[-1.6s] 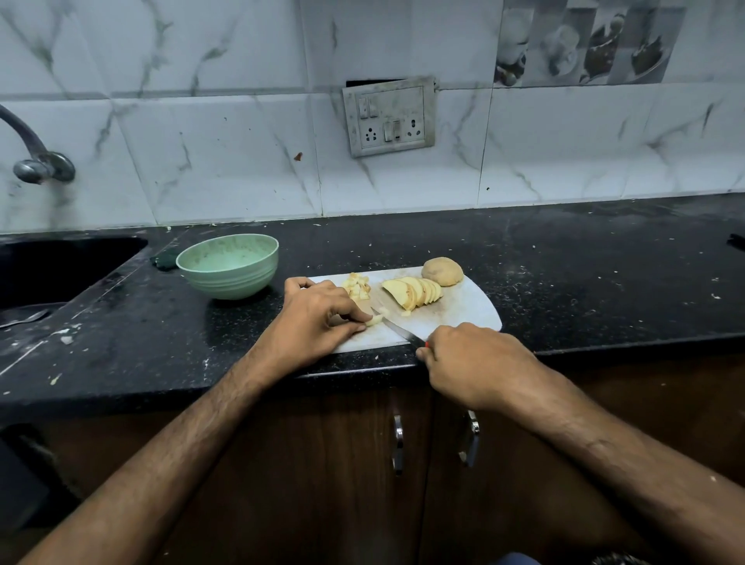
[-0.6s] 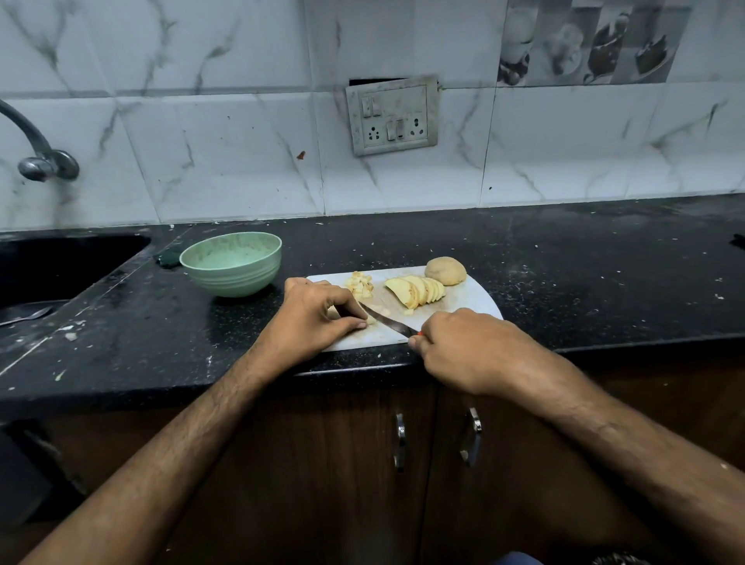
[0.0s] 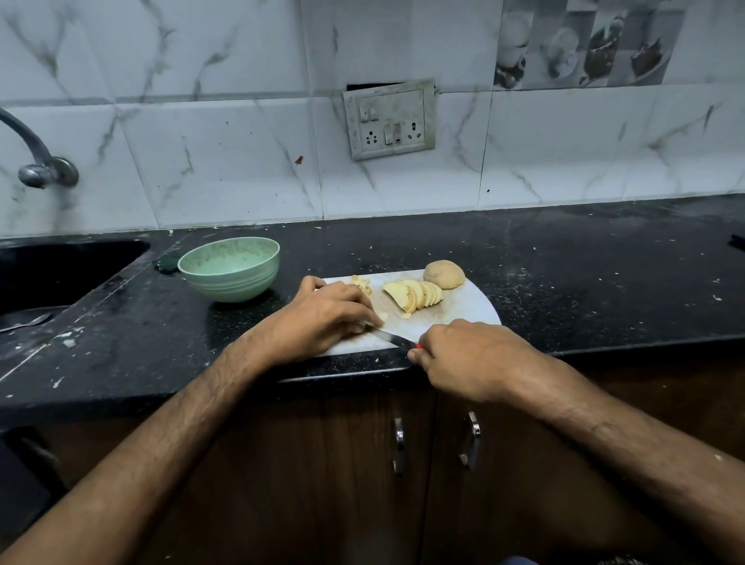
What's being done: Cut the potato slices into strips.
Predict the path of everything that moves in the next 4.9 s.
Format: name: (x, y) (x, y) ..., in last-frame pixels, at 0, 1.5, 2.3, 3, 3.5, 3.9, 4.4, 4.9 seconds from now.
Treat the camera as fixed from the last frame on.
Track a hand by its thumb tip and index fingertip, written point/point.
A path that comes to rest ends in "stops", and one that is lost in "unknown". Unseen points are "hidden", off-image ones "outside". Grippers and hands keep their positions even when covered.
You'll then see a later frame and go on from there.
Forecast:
red-handled knife: (404, 344) (433, 250) stops
potato slice: (397, 295) (397, 295) (399, 294) (399, 299) (397, 298) (397, 298) (398, 296) (369, 310)
left hand: (368, 324)/(380, 321) (388, 281)/(383, 282) (408, 309)/(401, 281) (392, 274)/(401, 266) (371, 303)/(388, 295) (376, 282)/(386, 286) (387, 284)/(392, 281) (363, 299)/(367, 286)
right hand: (405, 347)/(426, 357) (434, 254)/(436, 284) stops

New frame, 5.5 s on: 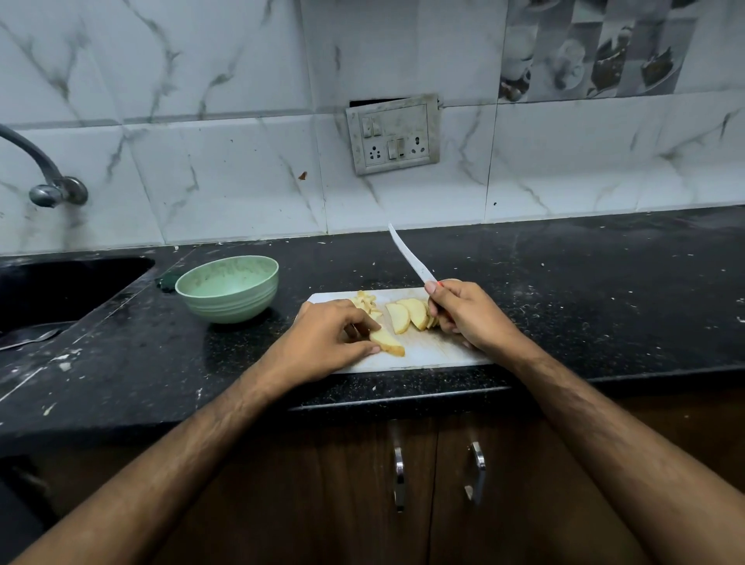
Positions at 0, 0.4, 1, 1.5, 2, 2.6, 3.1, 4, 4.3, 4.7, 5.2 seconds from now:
red-handled knife: (425, 275) (426, 328) (411, 351) (411, 348) (412, 349) (413, 353) (408, 356) (433, 352) (431, 345) (413, 351) (407, 364)
potato strip: hidden hidden hidden hidden hidden hidden hidden (380, 344) (362, 344) stops
left hand: (385, 349)/(378, 332) (385, 346)/(371, 337) (388, 345)/(371, 339) (389, 347)/(371, 341) (387, 347)/(370, 342) (387, 349)/(380, 326) (389, 348)/(372, 335) (376, 344)/(372, 335) (359, 346)/(359, 333) (356, 350)/(364, 339) (356, 352)/(357, 344)
right hand: (429, 281)/(431, 313) (426, 328)/(450, 349) (417, 352)/(424, 355) (413, 349)/(431, 356) (416, 357)/(429, 358) (416, 365)/(431, 369) (424, 363)/(422, 367) (438, 352)/(476, 375) (435, 343)/(457, 356) (415, 348)/(440, 365) (414, 369)/(424, 372)

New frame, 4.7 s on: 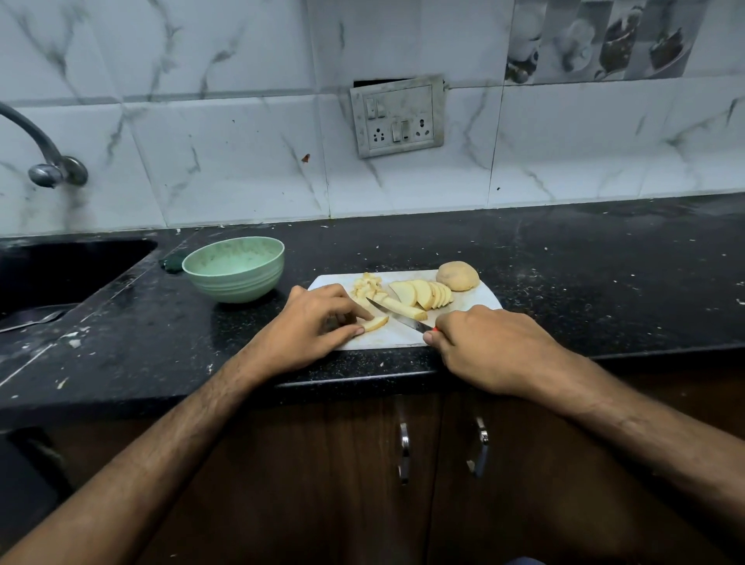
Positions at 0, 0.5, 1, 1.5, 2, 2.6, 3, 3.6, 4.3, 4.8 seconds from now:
red-handled knife: (421, 327) (414, 341) (404, 342) (411, 331) (395, 348) (395, 338) (383, 355) (377, 345) (441, 292) (444, 252)
potato strip: (372, 324) (369, 326) (366, 327) (363, 326) (360, 327) (355, 328) (354, 328) (351, 331) (361, 326) (378, 314)
left hand: (364, 328)/(371, 318) (363, 330)/(364, 322) (358, 331)/(361, 326) (358, 332)/(354, 326) (350, 332)/(356, 325) (347, 331)/(345, 301) (346, 330)/(342, 298) (348, 330)/(346, 294) (354, 325)/(359, 306) (375, 314)/(380, 298)
right hand: (423, 325)/(447, 341) (422, 345)/(431, 348) (406, 349)/(423, 357) (415, 333)/(438, 351) (399, 362)/(409, 361) (396, 341)/(421, 354) (393, 366)/(402, 365) (375, 351)/(400, 363) (447, 295)/(484, 315) (445, 259)/(449, 289)

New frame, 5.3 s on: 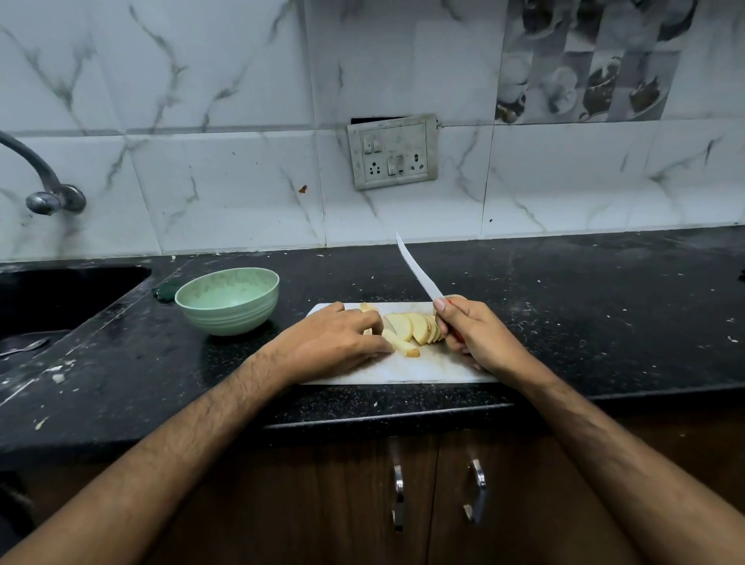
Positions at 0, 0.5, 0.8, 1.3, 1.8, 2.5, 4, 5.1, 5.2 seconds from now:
red-handled knife: (433, 291) (432, 292) (431, 293) (434, 294) (421, 319) (429, 369) (419, 365) (408, 383) (409, 378)
thick potato strip: (400, 345) (400, 345) (400, 345) (396, 349) (376, 356) (375, 358) stops
left hand: (378, 347)/(387, 347) (377, 337)/(373, 332) (387, 337)/(387, 324) (384, 350)/(375, 340) (359, 367)/(376, 347) (357, 368)/(378, 351) (354, 369)/(371, 355) (350, 372)/(352, 366) (351, 373)/(351, 367)
right hand: (437, 298)/(442, 327) (437, 299)/(443, 329) (437, 300)/(443, 329) (437, 299)/(444, 328) (428, 323)/(446, 356) (434, 372)/(452, 382) (422, 367)/(448, 382) (414, 389)/(431, 395) (413, 380)/(436, 395)

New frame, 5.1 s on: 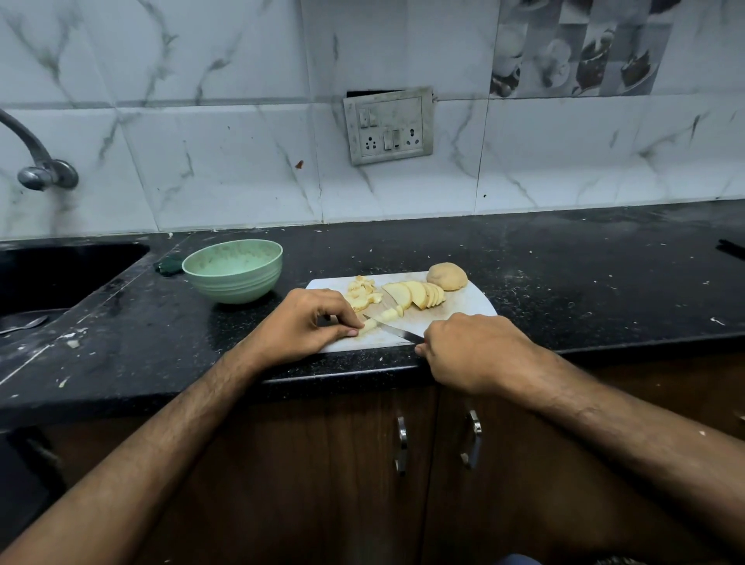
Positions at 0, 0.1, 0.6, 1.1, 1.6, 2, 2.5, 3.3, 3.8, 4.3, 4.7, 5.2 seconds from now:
red-handled knife: (412, 338) (413, 332) (399, 343) (397, 343) (413, 340) (450, 261) (428, 251) (428, 252) (428, 252) (427, 252) (432, 272) (431, 318)
potato slice: (397, 295) (397, 295) (397, 295) (397, 295) (397, 295) (397, 295) (397, 295) (397, 295) (400, 291) (400, 312) (398, 315) (408, 316)
left hand: (356, 332)/(357, 326) (357, 332)/(357, 327) (358, 330)/(357, 326) (359, 331)/(352, 294) (355, 329)/(366, 310) (364, 320)/(375, 304) (395, 313)/(402, 310) (391, 279)/(395, 270) (413, 299)/(408, 273) (397, 315)/(394, 306) (393, 321)/(391, 309) (404, 319)/(391, 311)
right hand: (417, 341)/(432, 348) (417, 333)/(438, 347) (405, 354)/(421, 359) (400, 351)/(423, 359) (415, 343)/(438, 349) (451, 267)/(475, 293) (428, 256)/(434, 282) (430, 257)/(435, 284) (429, 257)/(436, 284) (429, 258)/(435, 285) (435, 276)/(447, 308) (437, 316)/(450, 326)

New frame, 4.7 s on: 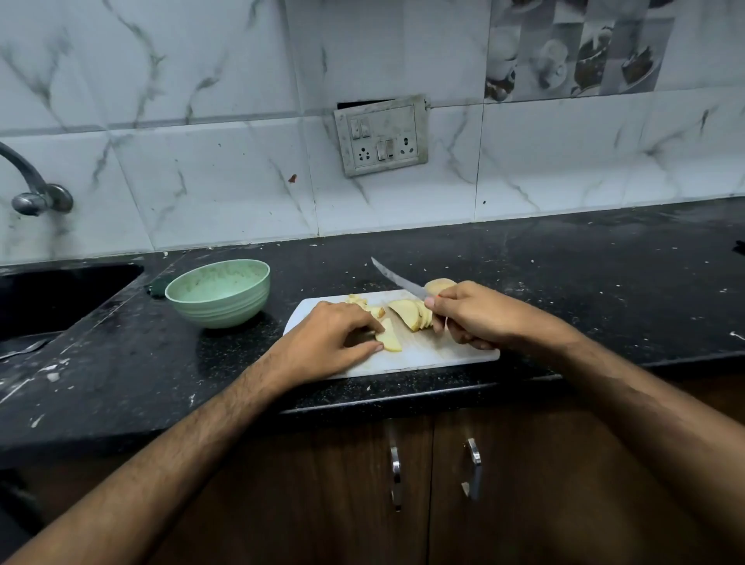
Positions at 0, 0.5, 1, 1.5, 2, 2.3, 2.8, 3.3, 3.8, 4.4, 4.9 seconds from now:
red-handled knife: (421, 292) (420, 342) (418, 341) (418, 345) (441, 362) (447, 346) (422, 350) (412, 351) (419, 360) (427, 358) (418, 353)
right hand: (425, 296)/(439, 330) (427, 341)/(442, 350) (419, 342)/(439, 350) (418, 347)/(432, 352) (447, 363)/(462, 370) (452, 347)/(480, 364) (427, 352)/(445, 359) (422, 362)/(427, 359) (428, 365)/(435, 369) (429, 361)/(456, 373) (418, 356)/(452, 380)

